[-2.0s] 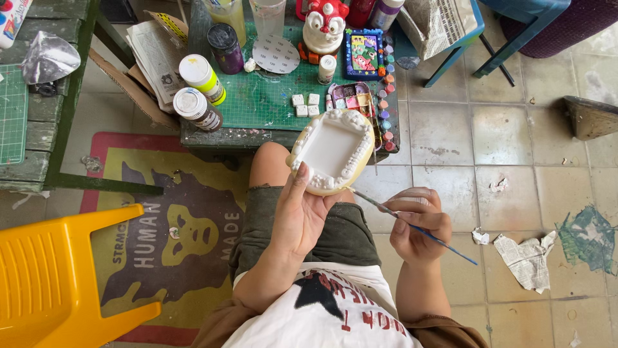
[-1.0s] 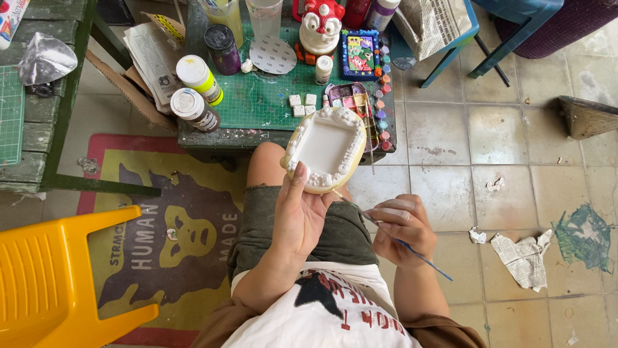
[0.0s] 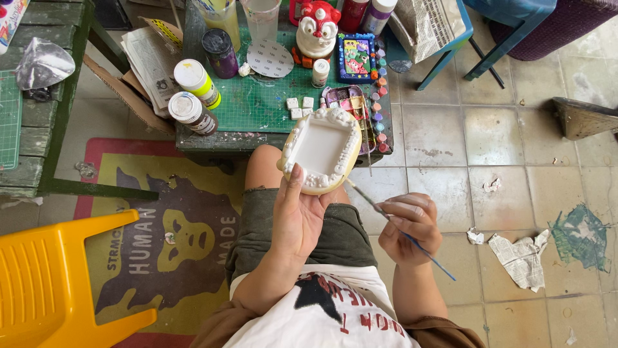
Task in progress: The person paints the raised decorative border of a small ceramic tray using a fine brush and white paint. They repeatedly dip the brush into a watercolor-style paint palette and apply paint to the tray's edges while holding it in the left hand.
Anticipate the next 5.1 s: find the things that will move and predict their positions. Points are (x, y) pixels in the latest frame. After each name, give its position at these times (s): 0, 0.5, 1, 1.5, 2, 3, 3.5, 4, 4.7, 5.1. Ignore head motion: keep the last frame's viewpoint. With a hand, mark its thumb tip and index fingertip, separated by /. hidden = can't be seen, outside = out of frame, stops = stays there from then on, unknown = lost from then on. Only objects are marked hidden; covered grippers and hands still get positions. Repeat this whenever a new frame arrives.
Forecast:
white and yellow ceramic tray: (321, 151) (320, 151) (318, 149) (294, 131) (271, 118) (269, 115) (259, 108) stops
blue-handled paintbrush: (401, 230) (390, 238) (387, 235) (436, 182) (391, 166) (390, 100) (392, 81) (387, 82) (377, 88) (380, 88)
thin brown paintbrush: (368, 147) (368, 147) (368, 147) (368, 147) (368, 137) (371, 104) (376, 91) (377, 89) (363, 96) (365, 94)
left hand: (293, 169)/(307, 155) (293, 170)/(309, 154) (290, 168)/(306, 151) (276, 150)/(274, 135) (264, 132)/(257, 128) (264, 125)/(255, 122) (250, 108)/(244, 112) stops
right hand: (390, 214)/(399, 219) (375, 224)/(385, 226) (375, 220)/(385, 222) (442, 178)/(441, 184) (370, 163)/(377, 160) (378, 96)/(375, 96) (378, 88)/(378, 88) (374, 91)/(373, 92) (365, 107)/(364, 103) (368, 96)/(365, 96)

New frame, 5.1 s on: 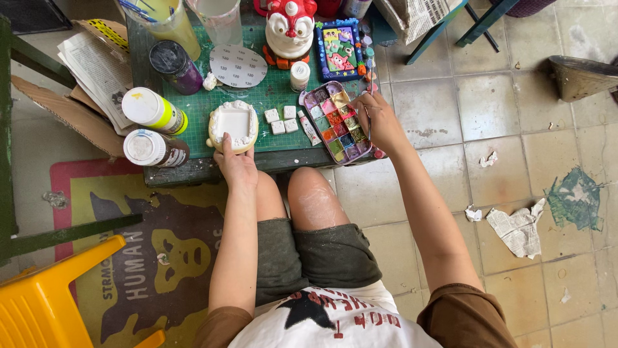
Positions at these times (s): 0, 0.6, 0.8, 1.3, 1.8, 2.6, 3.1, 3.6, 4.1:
blue-handled paintbrush: (371, 95) (377, 85) (369, 84) (373, 91) (381, 86) (376, 148) (374, 145) (378, 146) (393, 131)
thin brown paintbrush: (355, 108) (370, 99) (367, 101) (358, 105) (373, 100) (359, 135) (357, 132) (362, 147) (361, 153)
right hand: (358, 105)/(355, 105) (365, 93)/(364, 93) (363, 93)/(363, 94) (360, 101)/(358, 98) (369, 93)/(368, 102) (363, 145)/(367, 144) (362, 146)/(359, 139) (373, 155)/(366, 139) (387, 121)/(392, 114)

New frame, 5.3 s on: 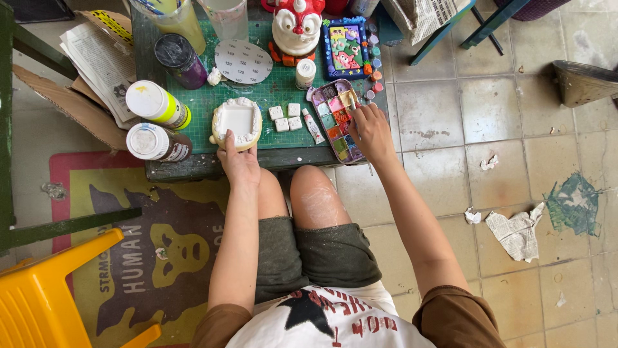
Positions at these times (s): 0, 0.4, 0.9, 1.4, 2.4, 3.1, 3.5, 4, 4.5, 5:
white and yellow ceramic tray: (237, 124) (237, 124) (276, 142) (309, 185) (318, 212) (319, 216) (317, 214) (319, 218) (319, 222) (318, 224)
blue-handled paintbrush: (359, 112) (364, 124) (406, 190) (450, 263) (418, 336) (402, 340) (419, 332) (421, 339) (430, 345) (422, 344)
left hand: (226, 129)/(223, 130) (227, 129)/(224, 129) (258, 172)/(260, 145) (279, 225)/(293, 188) (289, 255)/(299, 212) (289, 251)/(302, 217) (288, 259)/(298, 216) (291, 262)/(301, 216) (293, 267)/(299, 217) (292, 268)/(300, 219)
right hand: (353, 122)/(352, 114) (361, 127)/(360, 120) (410, 200)/(412, 191) (460, 271)/(458, 260) (408, 317)/(414, 325) (394, 324)/(398, 333) (407, 312)/(410, 318) (414, 326)/(416, 327) (419, 338)/(423, 333) (415, 339)/(417, 335)

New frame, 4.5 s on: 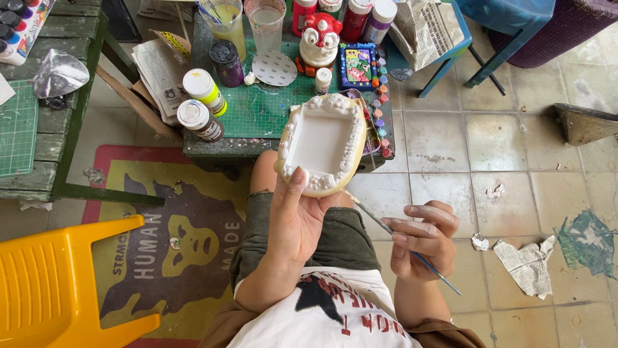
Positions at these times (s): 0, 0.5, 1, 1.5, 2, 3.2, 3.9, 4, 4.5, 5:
blue-handled paintbrush: (404, 244) (397, 244) (389, 246) (389, 247) (401, 242) (436, 220) (436, 236) (435, 236) (432, 237) (431, 231)
left hand: (299, 171)/(307, 147) (298, 171)/(308, 147) (297, 170)/(305, 146) (293, 172)/(305, 146) (296, 175)/(306, 146) (297, 182)/(298, 149) (301, 186)/(296, 156) (302, 187)/(296, 155) (302, 188)/(294, 154) (297, 189)/(292, 151)
right hand: (395, 236)/(399, 236) (391, 239)/(394, 239) (385, 239)/(387, 242) (386, 241)/(390, 241) (394, 232)/(397, 234) (439, 214)/(446, 213) (438, 229)/(445, 226) (435, 230)/(442, 227) (427, 229)/(435, 225) (424, 223)/(435, 221)

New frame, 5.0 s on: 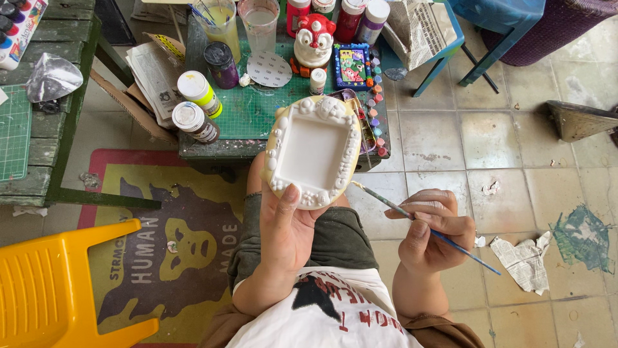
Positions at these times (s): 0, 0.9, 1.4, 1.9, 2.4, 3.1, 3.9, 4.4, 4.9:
blue-handled paintbrush: (426, 227) (417, 245) (417, 246) (413, 249) (408, 256) (401, 257) (407, 252) (407, 250) (411, 240)
right hand: (419, 220)/(430, 217) (409, 238)/(418, 235) (418, 240)/(423, 237) (411, 245)/(418, 242) (402, 255)/(412, 246) (393, 251)/(404, 244) (401, 251)/(410, 243) (406, 245)/(415, 238) (405, 234)/(415, 227)

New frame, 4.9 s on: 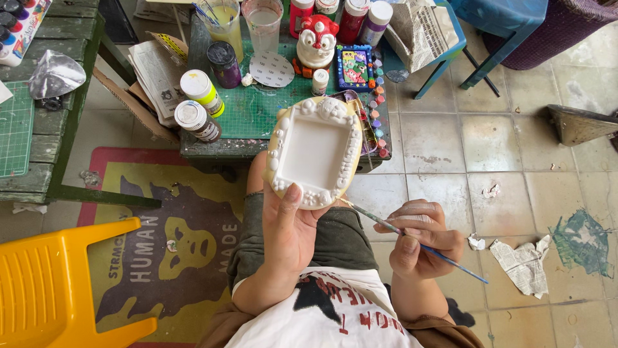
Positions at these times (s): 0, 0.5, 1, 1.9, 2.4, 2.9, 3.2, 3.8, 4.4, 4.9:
white and yellow ceramic tray: (314, 153) (310, 153) (309, 154) (311, 155) (310, 155) (310, 155) (311, 155) (317, 155) (318, 139) (305, 123)
blue-handled paintbrush: (414, 241) (424, 239) (417, 233) (421, 241) (419, 241) (417, 243) (413, 245) (422, 240) (452, 195) (436, 149)
left hand: (294, 188)/(290, 153) (293, 191)/(282, 153) (293, 191)/(282, 154) (294, 192)/(282, 153) (294, 192)/(282, 154) (294, 191)/(282, 155) (292, 191)/(283, 155) (293, 189)/(290, 154) (283, 163)/(295, 142) (278, 133)/(293, 127)
right hand: (408, 234)/(418, 228) (423, 233)/(431, 228) (414, 227)/(421, 224) (419, 236)/(426, 231) (421, 236)/(426, 231) (412, 237)/(423, 232) (411, 239)/(418, 233) (420, 237)/(430, 230) (460, 193)/(460, 196) (441, 153)/(441, 150)

